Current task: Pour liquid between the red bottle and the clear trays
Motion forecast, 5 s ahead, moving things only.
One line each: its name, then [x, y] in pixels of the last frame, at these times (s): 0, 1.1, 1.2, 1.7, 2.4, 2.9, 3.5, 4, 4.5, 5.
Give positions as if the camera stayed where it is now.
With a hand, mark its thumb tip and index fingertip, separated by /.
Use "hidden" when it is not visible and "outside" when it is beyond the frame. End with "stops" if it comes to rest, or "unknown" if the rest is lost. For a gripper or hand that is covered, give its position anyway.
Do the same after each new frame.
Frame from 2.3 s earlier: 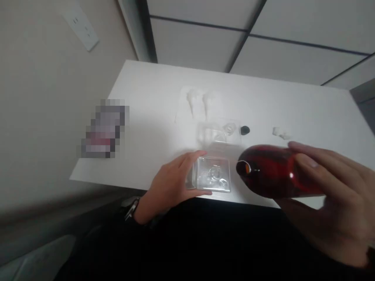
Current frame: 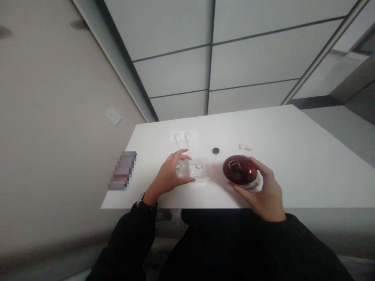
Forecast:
red bottle: [241, 171] [229, 167] [230, 167] [233, 166] [227, 164] stops
clear square container: [185, 168] [185, 178] stops
clear square container: [200, 168] [202, 175] stops
left hand: [194, 179]/[189, 153] [197, 191]/[191, 159] [197, 191]/[190, 160] [198, 191]/[190, 159] [198, 190]/[192, 166] [198, 189]/[190, 170] [198, 189]/[192, 170] [198, 189]/[192, 172] [198, 189]/[192, 169] [198, 189]/[191, 168]
right hand: [231, 180]/[248, 157] [233, 171]/[215, 158] [234, 170]/[215, 158] [234, 171]/[216, 161] [233, 169]/[208, 156] stops

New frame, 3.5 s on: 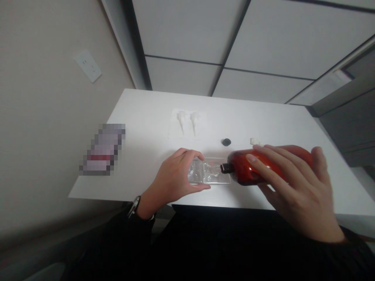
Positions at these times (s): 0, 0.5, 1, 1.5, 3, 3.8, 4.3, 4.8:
right hand: [262, 170]/[248, 153] [263, 169]/[248, 153] [264, 169]/[250, 153] [266, 171]/[250, 153] [270, 173]/[245, 153] [272, 173]/[242, 152] [272, 172]/[241, 152] [271, 176]/[239, 152]

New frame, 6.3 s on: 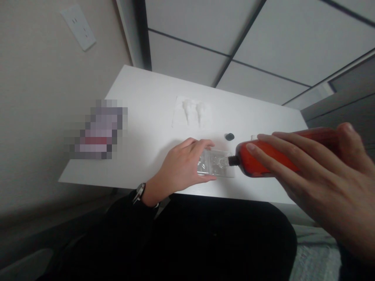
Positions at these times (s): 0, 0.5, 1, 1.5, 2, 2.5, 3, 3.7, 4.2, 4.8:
red bottle: [281, 154] [275, 150] [263, 137] [259, 132] [256, 133] [255, 130] [254, 131] [267, 150] [273, 146] [295, 159]
clear square container: [201, 162] [203, 162] [202, 162] [192, 160] [192, 160] [192, 160] [192, 160] [192, 160] [192, 160] [179, 157]
left hand: [213, 177]/[213, 148] [212, 176]/[212, 147] [211, 174]/[212, 144] [186, 137]/[192, 115] [179, 135]/[178, 124] [178, 136]/[179, 125] [179, 136]/[180, 126] [175, 135]/[178, 124] [177, 139]/[179, 129] [183, 168]/[178, 136]
right hand: [297, 171]/[253, 142] [276, 161]/[241, 149] [242, 147]/[237, 149] [236, 145]/[237, 148] [233, 146]/[233, 147] [231, 145]/[232, 147] [234, 147]/[233, 148] [277, 156]/[251, 144] [260, 150]/[288, 136] [281, 159]/[319, 151]

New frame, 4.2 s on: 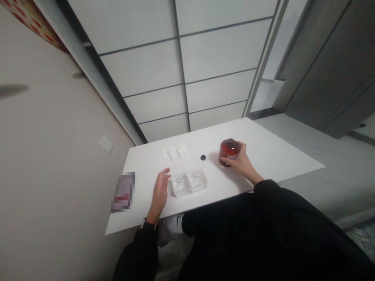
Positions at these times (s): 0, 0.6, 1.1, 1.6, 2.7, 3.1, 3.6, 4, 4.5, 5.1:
red bottle: [229, 152] [248, 153] [251, 155] [251, 155] [251, 155] [251, 155] [251, 155] [251, 155] [251, 155] [222, 153]
clear square container: [180, 185] [174, 187] [169, 191] [169, 190] [170, 169] [173, 169] [175, 170] [174, 169] stops
clear square container: [197, 180] [197, 180] [197, 180] [204, 178] [196, 162] [195, 164] [192, 166] [188, 165] stops
left hand: [165, 176]/[168, 170] [179, 194]/[168, 175] [175, 198]/[164, 176] [176, 200]/[168, 171] [176, 175]/[170, 154] [179, 176]/[173, 155] [182, 176]/[174, 155] [181, 175]/[172, 156] [154, 160]/[151, 173] [155, 160]/[153, 173]
right hand: [220, 159]/[233, 143] [237, 158]/[255, 142] [215, 178]/[214, 158] [202, 184]/[199, 168] [192, 168]/[193, 154] [193, 169]/[193, 155] [190, 171]/[188, 156] [186, 173]/[184, 157] [246, 147]/[253, 143] [218, 153]/[228, 139]

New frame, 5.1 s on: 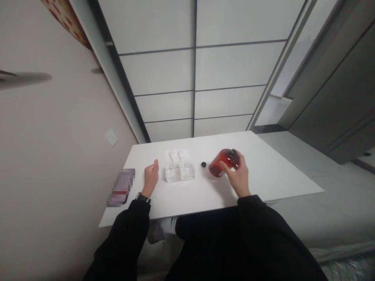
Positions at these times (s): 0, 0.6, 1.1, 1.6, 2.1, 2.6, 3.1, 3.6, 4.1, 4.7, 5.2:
red bottle: [224, 162] [211, 163] [211, 164] [207, 164] [203, 163] stops
black bottle cap: [203, 165] hidden hidden hidden hidden hidden hidden hidden [205, 151] stops
right hand: [220, 162]/[232, 150] [205, 163]/[214, 150] [205, 165]/[213, 151] [203, 165]/[210, 150] [204, 159]/[201, 157] [207, 163]/[202, 162] [209, 164]/[202, 163] [208, 160]/[204, 157] [203, 154]/[203, 151] [202, 156]/[206, 149] [201, 157]/[204, 149]

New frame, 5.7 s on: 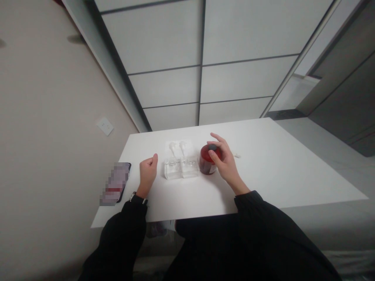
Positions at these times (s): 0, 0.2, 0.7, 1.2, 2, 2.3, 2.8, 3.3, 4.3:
white pump head: [173, 147] [173, 147] [173, 147] [173, 147] [166, 140] [157, 143] [166, 154] [170, 160] [170, 161]
left hand: [156, 155]/[149, 167] [157, 155]/[150, 167] [163, 158]/[156, 168] [159, 156]/[153, 167] [165, 142]/[162, 137] [156, 148]/[151, 139] [167, 158]/[164, 149] [176, 170]/[174, 154] [174, 166]/[175, 154]

